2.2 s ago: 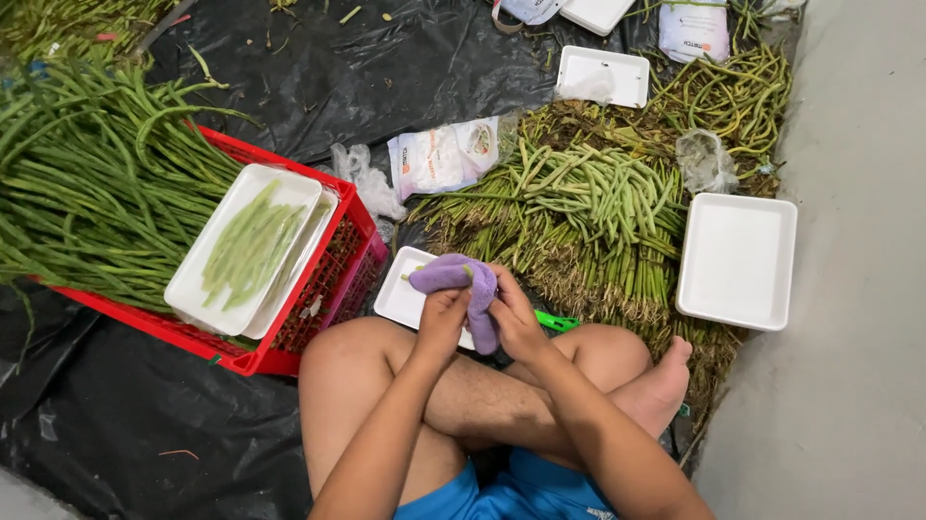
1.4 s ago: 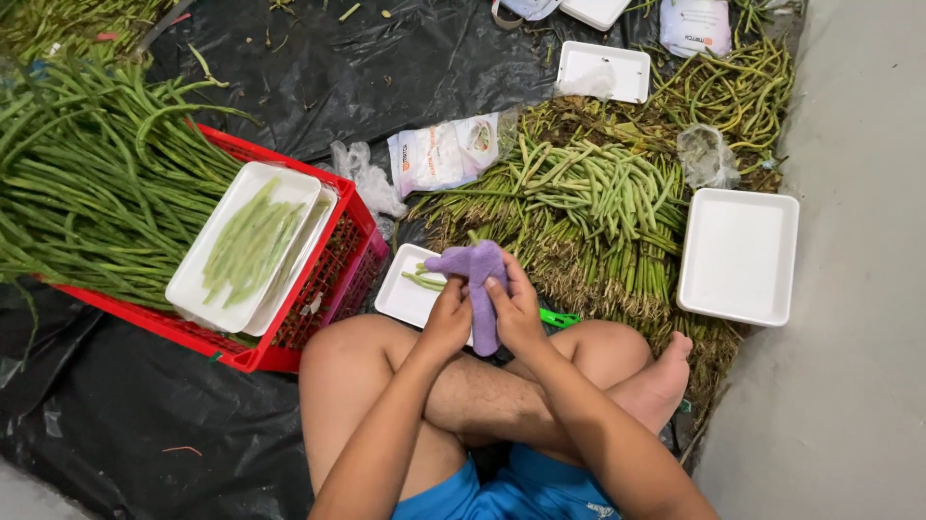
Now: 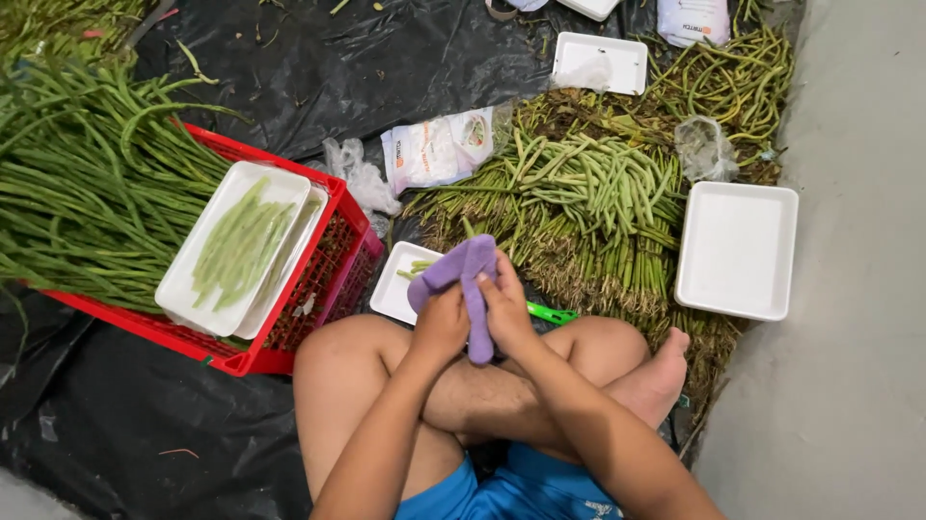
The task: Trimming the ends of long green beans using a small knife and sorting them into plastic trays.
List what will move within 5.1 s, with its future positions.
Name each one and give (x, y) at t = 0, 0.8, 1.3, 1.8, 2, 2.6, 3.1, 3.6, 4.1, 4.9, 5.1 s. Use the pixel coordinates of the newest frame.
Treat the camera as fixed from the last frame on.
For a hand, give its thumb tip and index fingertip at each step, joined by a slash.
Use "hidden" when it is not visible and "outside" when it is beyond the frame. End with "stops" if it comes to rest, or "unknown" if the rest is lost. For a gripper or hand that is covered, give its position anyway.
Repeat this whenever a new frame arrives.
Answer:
purple cloth: (463, 277) (531, 243) (455, 277) (493, 264) (506, 260) (539, 264) (552, 281) (594, 325) (645, 366) (727, 445) outside
green bean: (469, 231) (517, 277) (455, 230) hidden hidden hidden hidden (572, 387) (607, 421) (652, 510) outside
left hand: (468, 296)/(475, 301) (494, 300)/(494, 317) (465, 287)/(483, 292) (490, 292)/(498, 305) (500, 296)/(505, 309) (546, 304)/(541, 318) (559, 336)/(554, 338) (506, 402)/(474, 357) (471, 352)/(451, 338) (507, 248)/(494, 241) (515, 290)/(499, 282)
right hand: (479, 278)/(480, 246) (568, 232)/(576, 209) (475, 277)/(471, 247) (520, 257)/(525, 233) (535, 255)/(539, 229) (574, 259)/(577, 230) (590, 278)/(590, 248) (656, 326)/(656, 290) (703, 364)/(704, 324) (797, 469)/(811, 414) outside

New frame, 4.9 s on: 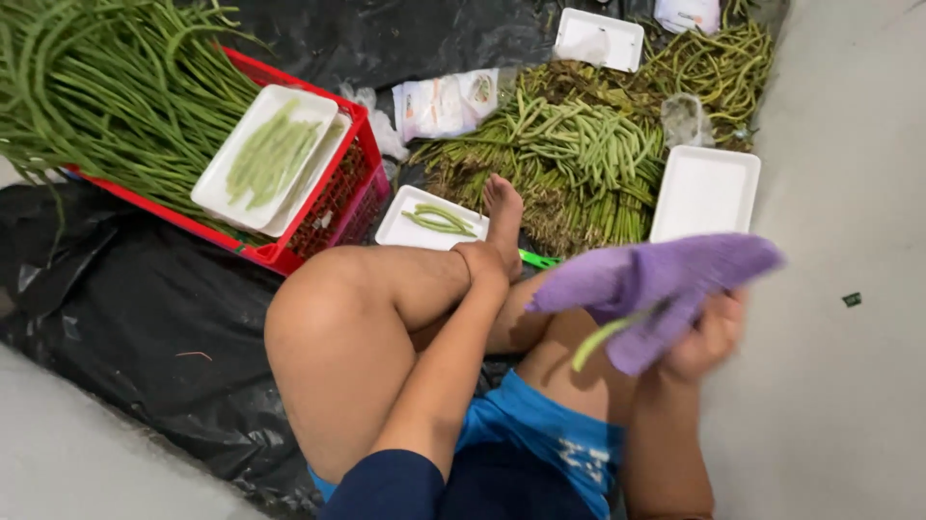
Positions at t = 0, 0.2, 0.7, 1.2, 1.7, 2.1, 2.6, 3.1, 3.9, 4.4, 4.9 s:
purple cloth: (658, 285) (731, 335) (721, 356) (576, 229) (511, 208) (508, 212) (503, 214) (492, 216) (484, 223) (496, 215) (486, 218)
green bean: (598, 339) (636, 378) (636, 392) (537, 278) (483, 245) (483, 247) (483, 250) hidden hidden (494, 236) (489, 195)
left hand: (498, 173)/(487, 172) (501, 217)/(488, 213) (489, 301)/(477, 301) (516, 252)/(515, 242) (469, 236)/(472, 221) (492, 237)/(487, 221) (496, 244)/(482, 236) (487, 252)/(491, 255) (485, 239)/(494, 235) (489, 241)/(494, 249) (481, 222)/(489, 233)
right hand: (706, 294)/(720, 253) (791, 345)/(821, 298) (800, 380)/(789, 346) (612, 233)/(629, 202) (530, 207)/(538, 183) (526, 212)/(534, 190) (515, 216)/(521, 191) (509, 216)/(522, 191) (486, 227)/(498, 205) (504, 212)/(514, 199) (499, 215)/(515, 205)

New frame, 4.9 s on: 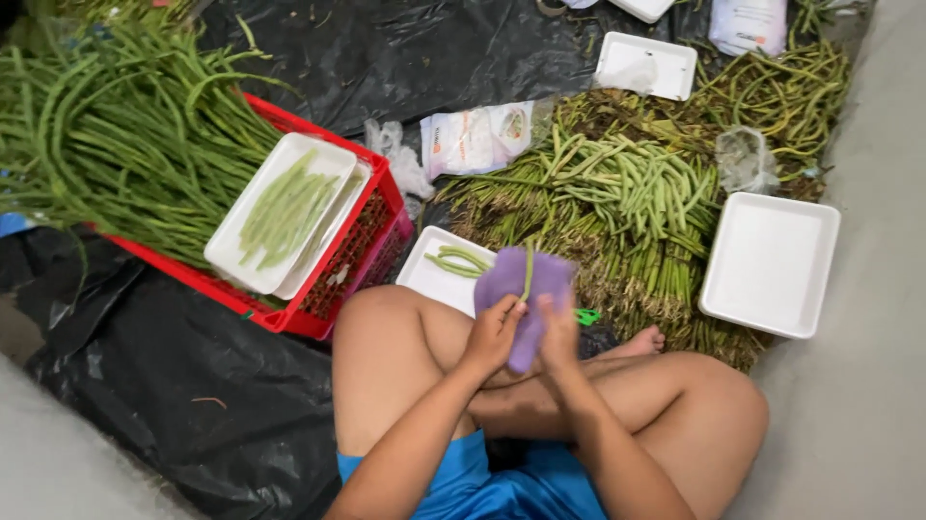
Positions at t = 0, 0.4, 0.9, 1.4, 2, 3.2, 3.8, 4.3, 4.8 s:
purple cloth: (524, 293) (517, 297) (550, 296) (551, 307) (501, 317) (531, 298) (522, 290) (543, 286) (556, 275)
green bean: (528, 274) (536, 294) (546, 319) (546, 329) (526, 279) hidden (536, 258) (527, 259) (519, 261)
left hand: (518, 307)/(528, 317) (524, 321)/(531, 325) (525, 336)/(524, 346) (521, 349)/(520, 355) (508, 342)/(513, 341) (530, 323)/(538, 319) (529, 304)/(539, 314) (542, 318)/(544, 330) (512, 291)/(524, 304)
right hand: (540, 294)/(557, 278) (533, 299)/(554, 274) (571, 292)/(598, 274) (576, 307)/(598, 286) (508, 324)/(531, 296) (537, 304)/(552, 281) (535, 298)/(540, 271) (568, 281)/(582, 261) (585, 274)/(599, 255)

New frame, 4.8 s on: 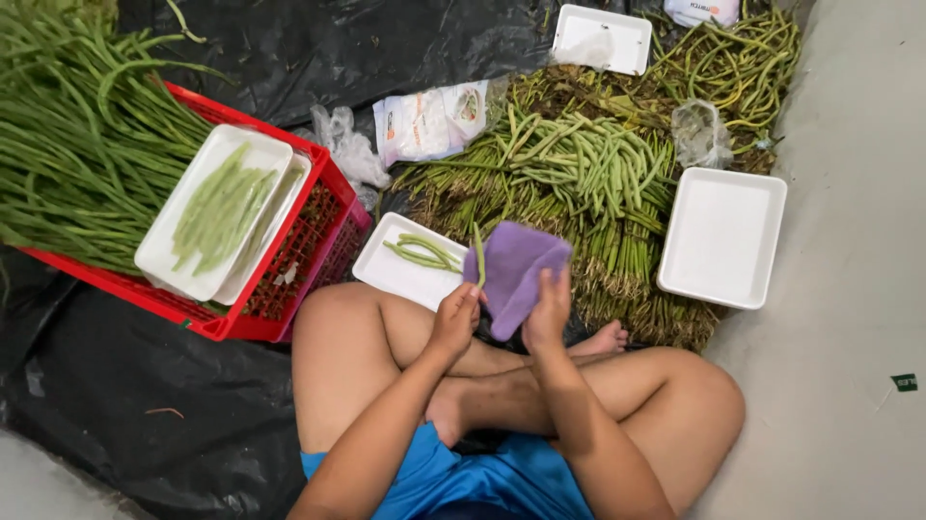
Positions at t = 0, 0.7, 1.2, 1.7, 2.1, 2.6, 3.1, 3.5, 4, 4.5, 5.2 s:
purple cloth: (517, 270) (525, 275) (536, 266) (494, 285) (536, 273) (483, 275) (484, 280) (496, 277) (547, 262) (477, 276) (554, 252)
green bean: (479, 256) (511, 309) (496, 254) (509, 273) (520, 289) (484, 257) (485, 253) (505, 270) (531, 291) (479, 251) (499, 251)
left hand: (472, 288)/(486, 301) (507, 314)/(509, 329) (478, 283)/(488, 300) (496, 306)/(506, 321) (490, 299)/(498, 315) (496, 288)/(506, 303) (490, 294)/(503, 305) (503, 289)/(508, 309) (509, 307)/(508, 319) (484, 296)/(490, 311) (478, 280)/(488, 292)
right hand: (545, 269)/(560, 248) (553, 268)/(575, 250) (566, 260)/(577, 245) (506, 288)/(527, 258) (564, 274)/(579, 261) (498, 284)/(501, 262) (491, 285)/(505, 270) (510, 273)/(528, 267) (576, 256)/(595, 260) (486, 289)/(500, 274) (573, 260)/(593, 259)

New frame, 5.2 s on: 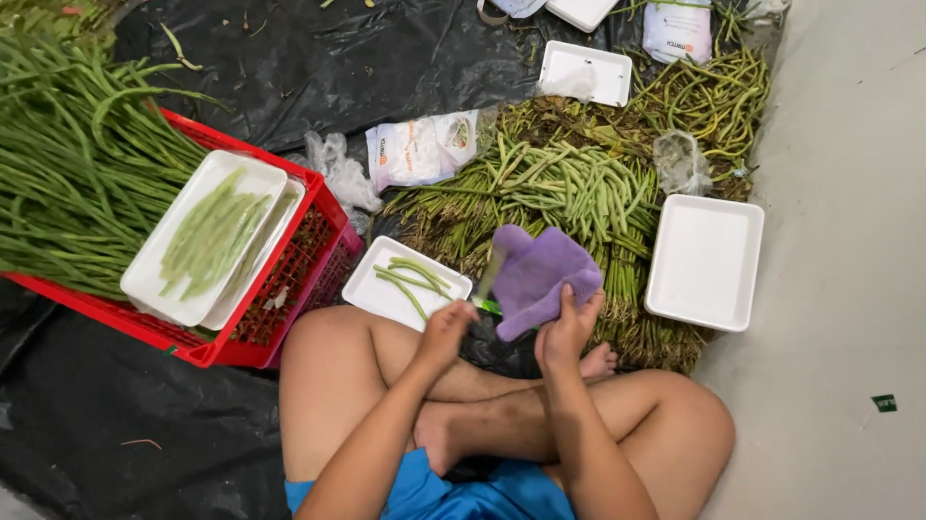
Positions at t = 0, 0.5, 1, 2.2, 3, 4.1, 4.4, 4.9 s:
purple cloth: (543, 276) (469, 306) (497, 298) (486, 303) (533, 289) (509, 296) (541, 282) (469, 309)
green bean: (489, 276) (483, 273) hidden hidden (488, 268) (508, 313) (520, 306) (484, 279)
left hand: (469, 305)/(479, 317) (477, 319)/(490, 326) (493, 321)/(502, 335) (488, 319)/(503, 326) (468, 304)/(478, 316) (496, 321)/(502, 336) (486, 323)/(492, 337) (470, 313)/(482, 325)
right hand: (562, 283)/(581, 282) (480, 313)/(498, 298) (514, 297)/(536, 292) (502, 302)/(525, 294) (552, 280)/(575, 277) (529, 290)/(556, 286) (566, 277)/(594, 278) (480, 315)/(493, 299)

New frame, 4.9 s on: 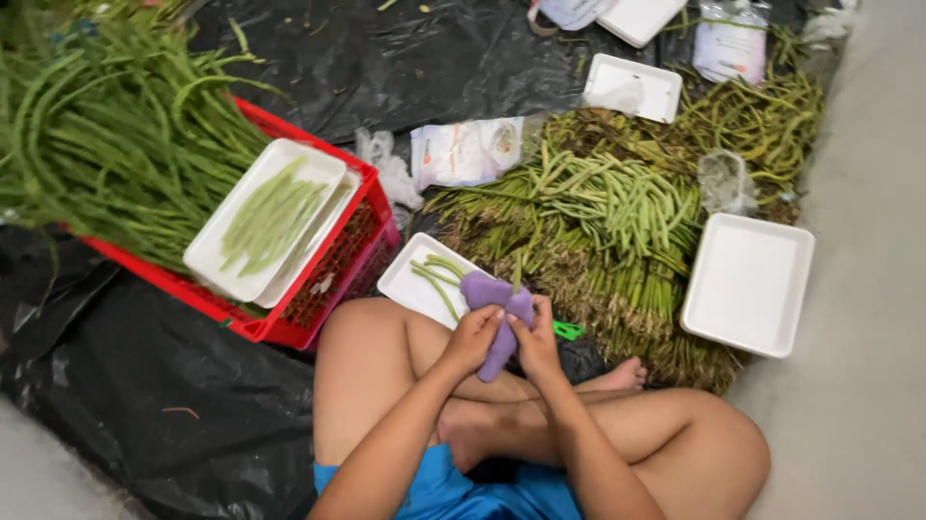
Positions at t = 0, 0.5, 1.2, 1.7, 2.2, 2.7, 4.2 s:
purple cloth: (499, 308) (516, 303) (562, 291) (551, 288) (522, 297) (565, 291) (554, 294)
green bean: (517, 279) (542, 276) (543, 320) (508, 270) (560, 279) (535, 327) hidden
left hand: (501, 311)/(512, 324) (514, 319)/(523, 335) (522, 333)/(525, 342) (490, 296)/(501, 311) (520, 314)/(529, 330) (529, 330)/(524, 350) (531, 321)/(530, 343)
right hand: (509, 314)/(524, 299) (534, 305)/(555, 298) (585, 286)/(612, 280) (556, 290)/(574, 287) (530, 306)/(551, 301) (585, 289)/(609, 290) (568, 292)/(589, 295)

